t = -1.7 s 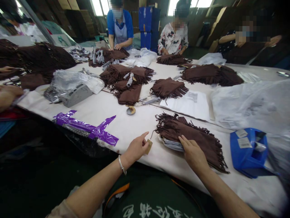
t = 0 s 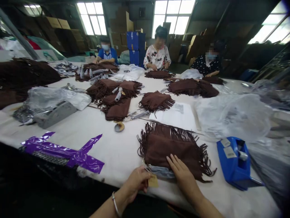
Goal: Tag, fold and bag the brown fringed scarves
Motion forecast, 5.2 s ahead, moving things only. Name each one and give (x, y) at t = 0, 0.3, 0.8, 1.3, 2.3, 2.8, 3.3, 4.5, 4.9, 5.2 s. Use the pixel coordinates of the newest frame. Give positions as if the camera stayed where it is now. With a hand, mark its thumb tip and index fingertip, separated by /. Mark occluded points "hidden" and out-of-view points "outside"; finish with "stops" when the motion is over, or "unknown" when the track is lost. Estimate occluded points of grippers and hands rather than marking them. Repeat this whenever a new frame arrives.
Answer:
brown fringed scarf: (174, 153) (175, 156) (175, 161) (170, 159) (173, 159) (171, 158) (166, 161) (181, 158) (186, 159) (185, 159)
tan cardboard hang tag: (153, 181) (160, 186) (153, 186) (152, 186) (155, 165) (157, 156) (154, 162) (156, 167) stops
left hand: (154, 175)/(154, 171) (162, 181)/(156, 171) (159, 191)/(158, 173) (154, 185)/(156, 178) (153, 173)/(152, 176) unknown
right hand: (180, 170)/(168, 158) (183, 179)/(171, 162) (159, 180)/(156, 164) (163, 183)/(157, 164) (165, 179)/(154, 161) (173, 168)/(158, 155) (170, 175)/(155, 161) (225, 199)/(215, 187) (232, 180)/(204, 170) (232, 163)/(206, 149)

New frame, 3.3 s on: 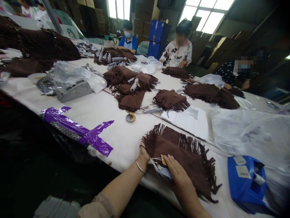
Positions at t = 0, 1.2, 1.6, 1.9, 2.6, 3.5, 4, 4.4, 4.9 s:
brown fringed scarf: (179, 162) (191, 163) (198, 165) (196, 165) (190, 163) (183, 154) (190, 153) (193, 158) (187, 167)
left hand: (151, 134)/(159, 134) (194, 191)/(209, 183) (196, 183)/(212, 183) (193, 186)/(212, 185) (160, 141)/(160, 138) (174, 126)/(177, 132) (186, 143)/(188, 142) (181, 164)/(186, 165) (168, 151)/(169, 143)
right hand: (179, 177)/(167, 159) (235, 217)/(224, 201) (247, 201)/(216, 182) (250, 183)/(220, 162) (227, 174)/(215, 161) (190, 135)/(186, 138) (195, 148)/(186, 142) (219, 177)/(203, 166) (174, 157)/(169, 145)

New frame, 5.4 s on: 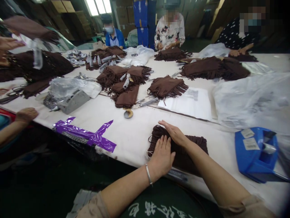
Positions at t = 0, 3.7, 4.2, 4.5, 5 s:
brown fringed scarf: (179, 151) hidden hidden hidden (211, 149)
translucent plastic bag with barcode label: hidden (192, 100) (194, 106) (196, 112) (201, 125)
left hand: (174, 154)/(172, 140) (177, 107)/(174, 108) unknown

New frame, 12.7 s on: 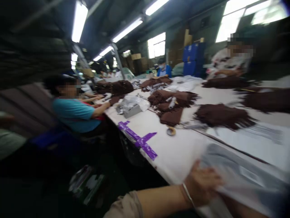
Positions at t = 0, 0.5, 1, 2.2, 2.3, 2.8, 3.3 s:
brown fringed scarf: (254, 186) (249, 182) (245, 179) (249, 188) (251, 188) (250, 186) (258, 186)
translucent plastic bag with barcode label: (245, 185) (245, 188) (245, 190) (261, 199) (261, 198) (259, 198) (265, 206)
left hand: (220, 190)/(226, 182) (198, 192)/(209, 181) (197, 182)/(209, 183) outside outside outside (202, 183)/(215, 178)

